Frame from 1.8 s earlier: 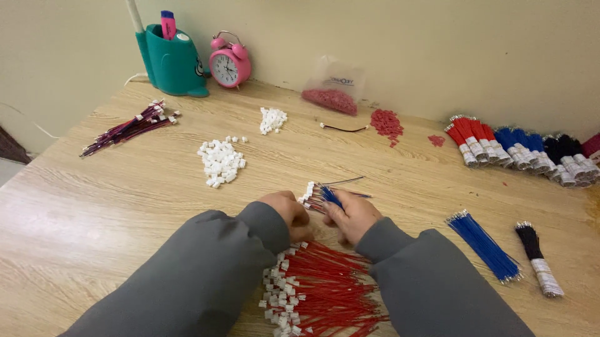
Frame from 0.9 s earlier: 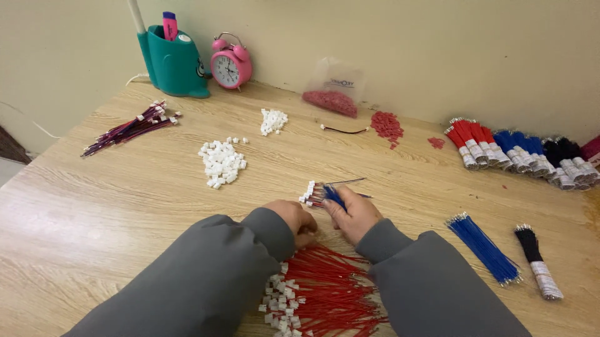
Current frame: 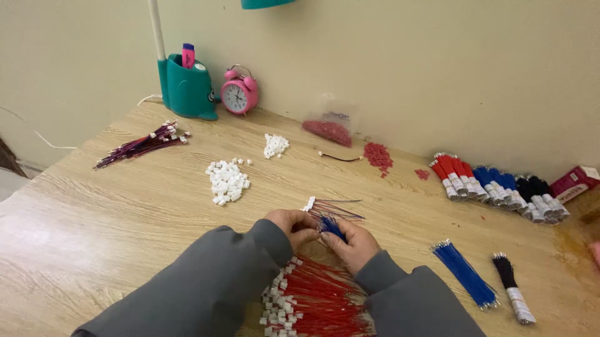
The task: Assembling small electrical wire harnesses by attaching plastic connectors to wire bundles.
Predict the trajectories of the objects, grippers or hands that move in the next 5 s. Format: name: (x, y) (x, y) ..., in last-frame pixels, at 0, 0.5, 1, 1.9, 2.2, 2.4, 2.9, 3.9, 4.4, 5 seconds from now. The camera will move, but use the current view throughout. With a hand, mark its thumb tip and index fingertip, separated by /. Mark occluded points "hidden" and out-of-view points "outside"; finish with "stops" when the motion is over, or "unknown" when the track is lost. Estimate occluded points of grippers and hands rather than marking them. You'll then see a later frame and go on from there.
handful of blue wires: (333, 228) (337, 224) (339, 226) (339, 226) (339, 222) (338, 223) (336, 225) (332, 223) (344, 215) (333, 236)
red wire with white connector: (325, 247) (323, 240) (323, 236) (323, 239) (323, 236) (324, 235) (322, 234) (320, 232) (327, 239) (328, 222)
left hand: (318, 235)/(317, 227) (314, 229)/(314, 225) (309, 221)/(313, 219) (314, 228)/(315, 225) (312, 225)/(313, 222) (310, 222)/(311, 216) (310, 224)/(311, 216) (314, 224)/(314, 216) (306, 224)/(305, 213) (306, 224)/(310, 224)
right hand: (324, 234)/(320, 220) (324, 233)/(336, 209) (325, 231)/(326, 227) (325, 232)/(325, 227) (327, 225)/(329, 223) (327, 222)/(327, 227) (324, 228)/(325, 229) (322, 222)/(322, 222) (334, 218)/(336, 225) (329, 245)/(334, 241)

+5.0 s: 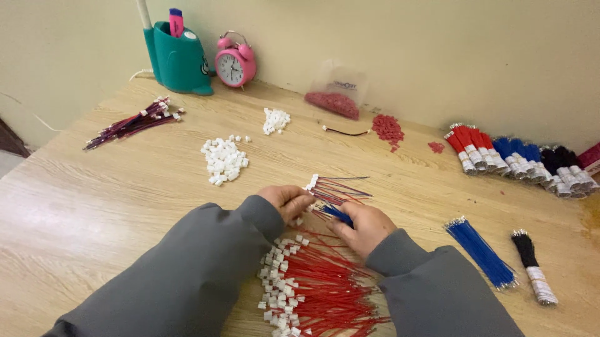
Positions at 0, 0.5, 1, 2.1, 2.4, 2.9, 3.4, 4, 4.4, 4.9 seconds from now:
handful of blue wires: (338, 215) (348, 206) (346, 198) (344, 202) (345, 200) (346, 202) (344, 202) (337, 206) (356, 190) (325, 230)
red wire with white connector: (323, 218) (330, 216) (335, 224) (330, 221) (327, 209) (326, 209) (325, 208) (324, 210) (336, 211) (339, 205)
red wire with white connector: hidden hidden hidden hidden hidden hidden hidden hidden (331, 235) (317, 236)
left hand: (310, 203)/(314, 203) (311, 219)/(316, 214) (314, 205)/(317, 201) (317, 205)/(320, 205) (317, 202)/(320, 194) (310, 200)/(311, 195) (313, 203)/(316, 198) (318, 208)/(319, 201) (310, 203)/(311, 197) (306, 201)/(310, 195)
right hand: (334, 225)/(340, 220) (339, 216)/(342, 215) (337, 204)/(337, 215) (330, 206)/(332, 206) (332, 205)/(334, 205) (332, 206)/(333, 205) (331, 211)/(331, 208) (326, 208)/(328, 209) (349, 190)/(349, 197) (319, 242)/(324, 237)

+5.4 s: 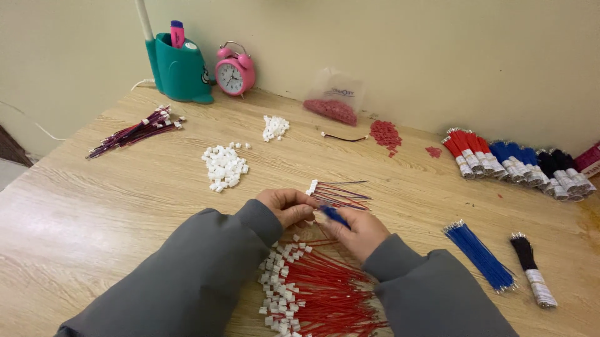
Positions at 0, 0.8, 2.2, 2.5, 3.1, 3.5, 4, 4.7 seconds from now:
handful of blue wires: (335, 216) (343, 202) (340, 209) (335, 209) (335, 207) (334, 207) (326, 211) (328, 212)
red wire with white connector: (319, 226) (327, 236) (322, 217) (319, 211) (321, 211) (319, 211) (316, 211) (336, 204)
left hand: (312, 211)/(316, 204) (313, 212)/(318, 206) (309, 199)/(309, 204) (306, 198)/(309, 200) (305, 197)/(310, 202) (306, 199)/(311, 203) (310, 203)/(311, 210) (309, 220)/(308, 209)
right hand: (322, 224)/(326, 224) (335, 206)/(334, 216) (326, 211)/(326, 209) (323, 216)/(324, 204) (323, 211)/(325, 204) (325, 213)/(327, 211) (319, 215)/(320, 214) (331, 223)/(331, 223)

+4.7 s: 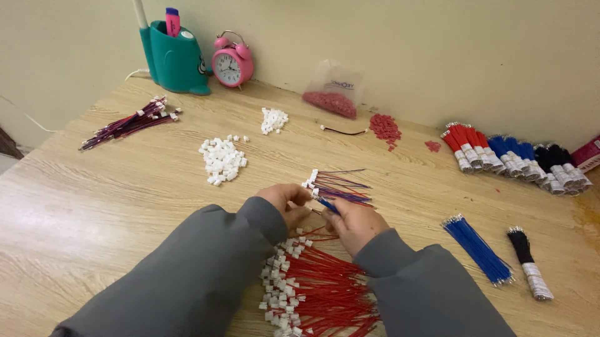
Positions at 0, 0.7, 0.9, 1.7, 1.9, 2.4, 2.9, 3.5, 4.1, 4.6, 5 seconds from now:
handful of blue wires: (328, 206) (335, 214) (346, 204) (355, 210) (352, 213) (359, 194) (339, 205) (345, 198) (349, 199) (348, 199) (344, 201)
red wire with white connector: hidden (323, 232) (325, 224) (335, 225) (340, 226) (351, 239) (344, 232) (339, 226) (332, 214) (329, 210) (328, 209)
left hand: (308, 214)/(308, 203) (304, 238)/(306, 233) (305, 240)/(309, 235) (320, 236)/(323, 233) (327, 247)/(329, 241) (323, 222)/(324, 220) (321, 208)/(325, 203) (319, 204)/(322, 203) (316, 204)/(323, 198) stops
right hand: (331, 218)/(331, 217) (332, 225)/(335, 222) (341, 216)/(342, 208) (351, 224)/(359, 222) (353, 223)/(361, 224) (348, 199)/(349, 200) (330, 213)/(331, 215) (329, 197)/(329, 200) (333, 208)/(336, 205) (333, 209)/(336, 206) (332, 205)/(335, 200)

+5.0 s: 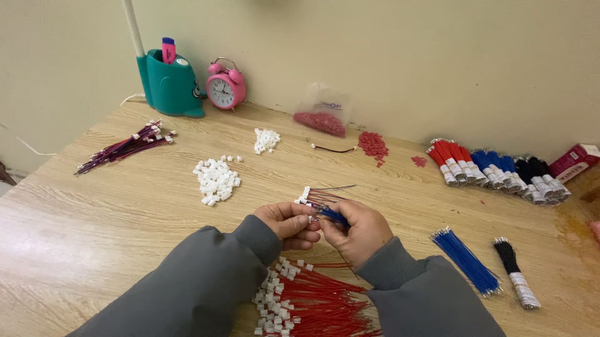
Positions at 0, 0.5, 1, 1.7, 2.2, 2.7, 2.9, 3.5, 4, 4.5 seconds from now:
handful of blue wires: (334, 216) (325, 220) (343, 205) (322, 250) (334, 236) (337, 233) (342, 224) (330, 223) (326, 225) (333, 221)
red wire with white connector: (319, 224) (314, 225) (333, 239) (325, 223) (324, 220) (324, 220) (324, 220) hidden hidden hidden
red wire with white connector: hidden hidden hidden (312, 259) (323, 247) (329, 252) (334, 256) (327, 255) (328, 257) (326, 248)
left hand: (307, 219)/(313, 213) (308, 221)/(312, 217) (308, 218)/(312, 213) (298, 219)/(306, 209) (306, 236)/(309, 231) (309, 249)/(310, 239) (305, 246)/(306, 239) (307, 231)/(313, 225) (311, 227)/(310, 227) (310, 225)/(313, 222)
right hand: (323, 220)/(326, 215) (322, 226)/(322, 220) (332, 212)/(336, 214) (325, 260)/(329, 254) (334, 246)/(336, 244) (335, 241)/(334, 241) (340, 234)/(338, 227) (324, 228)/(328, 235) (322, 233)/(324, 236) (322, 229)/(325, 227)

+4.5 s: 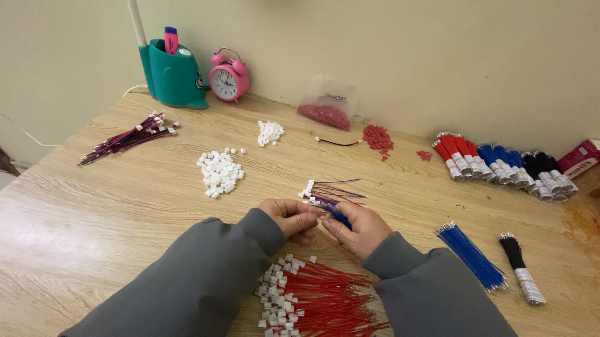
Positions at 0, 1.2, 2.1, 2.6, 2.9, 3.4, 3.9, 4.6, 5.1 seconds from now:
handful of blue wires: (337, 215) (338, 214) (333, 219) (332, 217) (354, 197) (331, 208) (329, 213) (335, 213) (343, 206)
red wire with white connector: (330, 242) (325, 231) (321, 229) (320, 228) (332, 241) (336, 248) (334, 254) (325, 229) (333, 235)
left hand: (315, 220)/(317, 216) (310, 221)/(314, 215) (310, 222)/(313, 216) (311, 221)/(314, 215) (308, 218)/(311, 213) (312, 215)/(314, 207) (314, 211)/(314, 215) (310, 208)/(317, 201) (311, 212)/(317, 203)
right hand: (327, 224)/(330, 221) (325, 220)/(329, 222) (325, 223)/(327, 227) (322, 220)/(324, 224) (348, 207)/(347, 216) (326, 217)/(326, 196) (324, 224)/(322, 214) (322, 218)/(322, 222) (333, 210)/(331, 215)

